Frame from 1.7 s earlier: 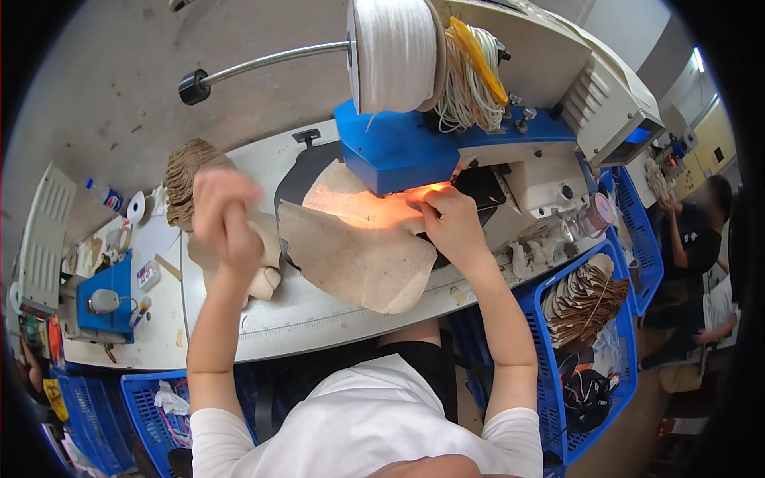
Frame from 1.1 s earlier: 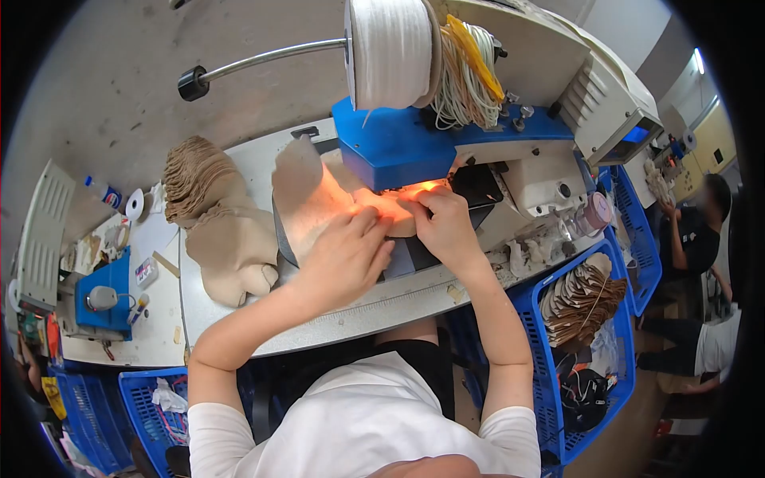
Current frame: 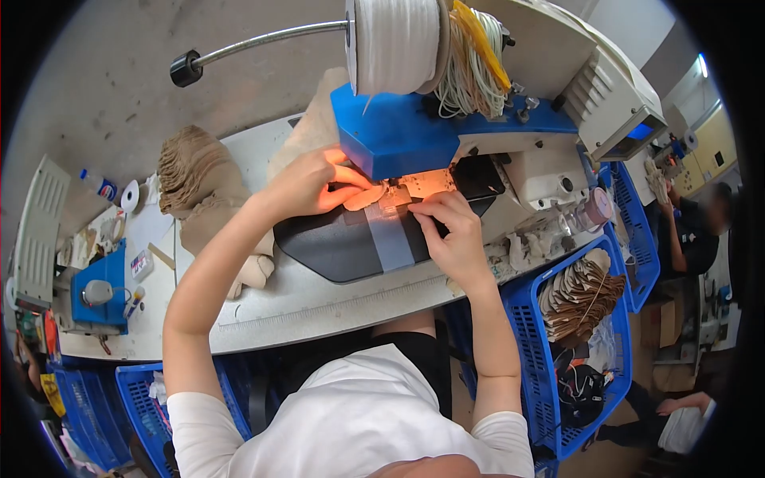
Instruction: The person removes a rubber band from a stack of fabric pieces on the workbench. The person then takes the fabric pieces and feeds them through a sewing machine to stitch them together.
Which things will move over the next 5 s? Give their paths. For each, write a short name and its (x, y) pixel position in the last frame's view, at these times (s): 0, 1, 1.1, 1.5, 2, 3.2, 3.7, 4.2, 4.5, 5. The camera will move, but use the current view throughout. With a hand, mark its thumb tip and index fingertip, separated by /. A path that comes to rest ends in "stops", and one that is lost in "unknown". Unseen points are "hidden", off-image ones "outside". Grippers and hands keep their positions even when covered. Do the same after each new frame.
beige and brown fabric piece: (320, 149) (295, 199) (295, 199) (294, 212) (328, 244) (328, 195) (321, 157) (286, 202) (297, 223) (303, 220)
left hand: (352, 194)/(365, 188) (351, 215)/(362, 196) (353, 210)/(365, 191) (357, 212)/(360, 190) (392, 222)/(376, 208) (360, 224)/(359, 215) (342, 195)/(364, 187) (341, 230)/(349, 211) (372, 239)/(369, 219) (383, 233)/(379, 205)
right hand: (421, 215)/(415, 209) (420, 217)/(414, 210) (420, 217)/(415, 212) (420, 218)/(416, 212) (416, 213)/(416, 206) (409, 197)/(398, 191) (399, 209)/(386, 196) (389, 214)/(393, 203) (387, 218)/(389, 208) (392, 213)/(387, 197)

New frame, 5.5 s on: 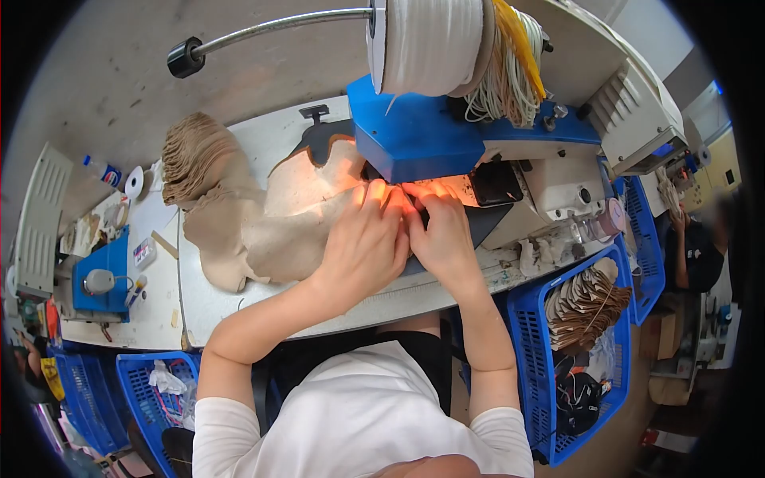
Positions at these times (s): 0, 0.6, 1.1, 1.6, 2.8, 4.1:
beige and brown fabric piece: (313, 217) (304, 179) (295, 194) (283, 213) (182, 274) (174, 276)
left hand: (399, 224)/(398, 205) (376, 194)/(371, 179) (342, 244)/(351, 209) (354, 215)/(319, 186) (198, 294)/(198, 287) (140, 230)/(155, 229)
right hand: (411, 205)/(406, 189) (406, 210)/(400, 198) (395, 216)/(396, 203) (362, 258)/(371, 254) (347, 255)/(347, 250) (257, 303)/(247, 277)

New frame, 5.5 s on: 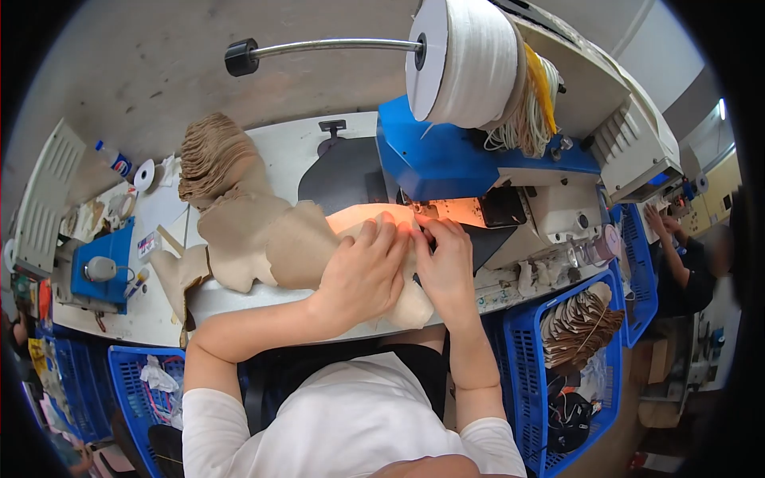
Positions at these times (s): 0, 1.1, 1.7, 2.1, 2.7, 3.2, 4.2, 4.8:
beige and brown fabric piece: (335, 245) (333, 217) (343, 238) (351, 251) (361, 247) (367, 245) (369, 233) (348, 166)
left hand: (393, 265)/(398, 233) (372, 221)/(376, 207) (374, 239)/(373, 213) (396, 258)/(389, 239) (405, 249)/(393, 231) (419, 248)/(403, 237) (410, 249)/(412, 242) (385, 214)/(397, 208)
right hand: (418, 233)/(417, 223) (417, 229)/(410, 214) (409, 236)/(415, 232) (423, 248)/(419, 234) (431, 235)/(420, 213) (441, 225)/(430, 211) (445, 213)/(440, 204) (437, 231)/(434, 223)

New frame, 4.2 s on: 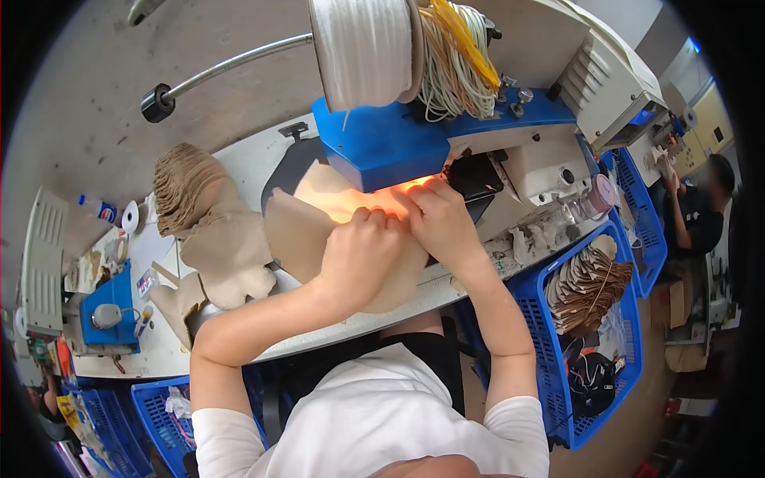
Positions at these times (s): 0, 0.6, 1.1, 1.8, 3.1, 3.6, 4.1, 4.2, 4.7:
beige and brown fabric piece: (335, 233) (300, 171) (294, 177) (290, 218) (310, 199) (298, 166) (289, 241) stops
left hand: (379, 241)/(380, 233) (347, 211)/(358, 202) (338, 208)/(352, 199) (331, 222)/(352, 195) (352, 224)/(345, 210) (336, 193)/(335, 178) (360, 253)/(361, 228) (360, 255)/(363, 229) (367, 248)/(371, 217)
right hand: (408, 197)/(401, 189) (402, 218)/(397, 210) (406, 220)/(401, 212) (405, 219)/(400, 213) (394, 210)/(384, 202) (391, 219)/(375, 203) (377, 231)/(391, 227) (382, 232)/(396, 230) (385, 224)/(382, 205)

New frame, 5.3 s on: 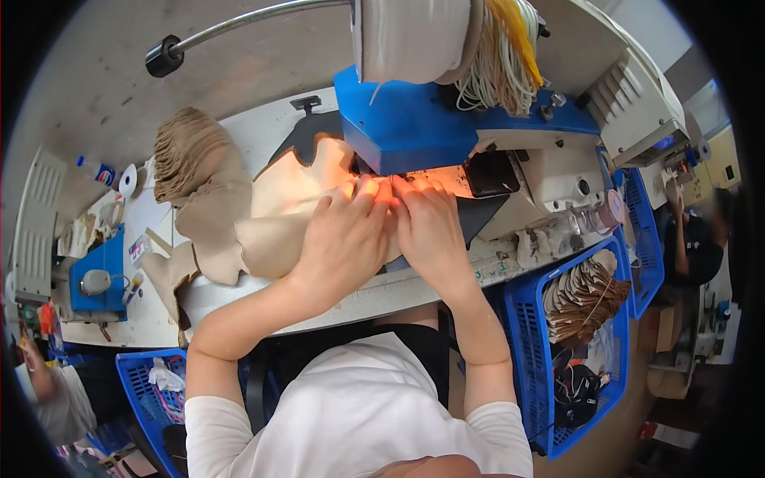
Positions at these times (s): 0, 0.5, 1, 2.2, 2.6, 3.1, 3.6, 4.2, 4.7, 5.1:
beige and brown fabric piece: (170, 271) (170, 271) (170, 271) (170, 271) (170, 271) (170, 271) (162, 278) (153, 287) (138, 285) hidden
beige and brown fabric piece: (299, 209) (292, 182) (280, 178) (244, 237) (199, 275) (92, 264) (164, 280) (145, 275) (132, 278) (159, 278)
left hand: (378, 221)/(380, 196) (363, 200)/(360, 180) (345, 177)/(336, 151) (233, 210)/(248, 203) (162, 250)/(185, 234) (113, 276)/(107, 265) (192, 290)/(178, 273) (130, 275)/(130, 273) (110, 278)/(113, 281) (185, 283)/(174, 287)
right hand: (398, 203)/(398, 181) (397, 202)/(394, 189) (393, 206)/(387, 189) (300, 269)/(302, 265) (316, 256)/(315, 252) (314, 255)/(315, 250) unknown

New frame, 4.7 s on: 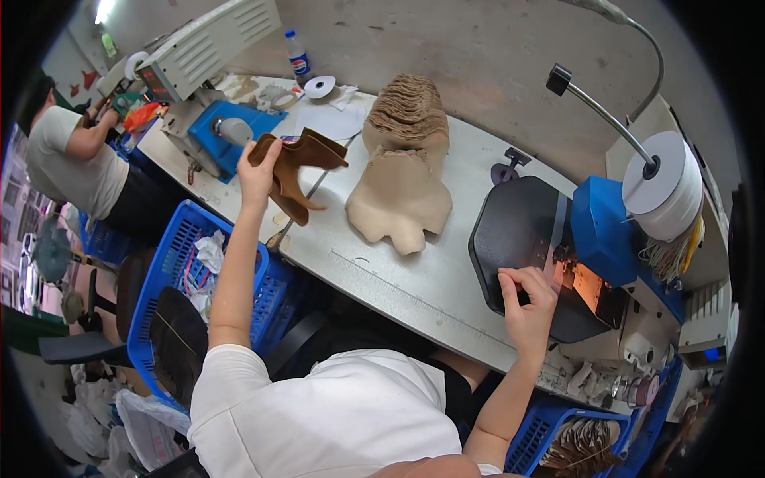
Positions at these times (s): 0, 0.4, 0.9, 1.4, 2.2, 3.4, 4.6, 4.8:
beige and brown fabric piece: (293, 160) (303, 181) stops
beige and brown fabric piece: (398, 200) (398, 200) (398, 200) (404, 200) (512, 258) (516, 259) (514, 249) (517, 261)
left hand: (278, 142)/(275, 146) (324, 205)/(312, 199) (391, 235)/(383, 215) (414, 235)/(407, 239) (497, 308)/(497, 307) (528, 301)/(547, 283) (521, 280)/(527, 264) (523, 289)/(531, 273)
right hand: (502, 277)/(503, 274) (503, 277)/(504, 273) (500, 277)/(503, 274) (417, 302)/(414, 290) (551, 268)/(538, 285) (560, 284)/(564, 269) (545, 293)/(550, 292) (549, 302)/(554, 294)

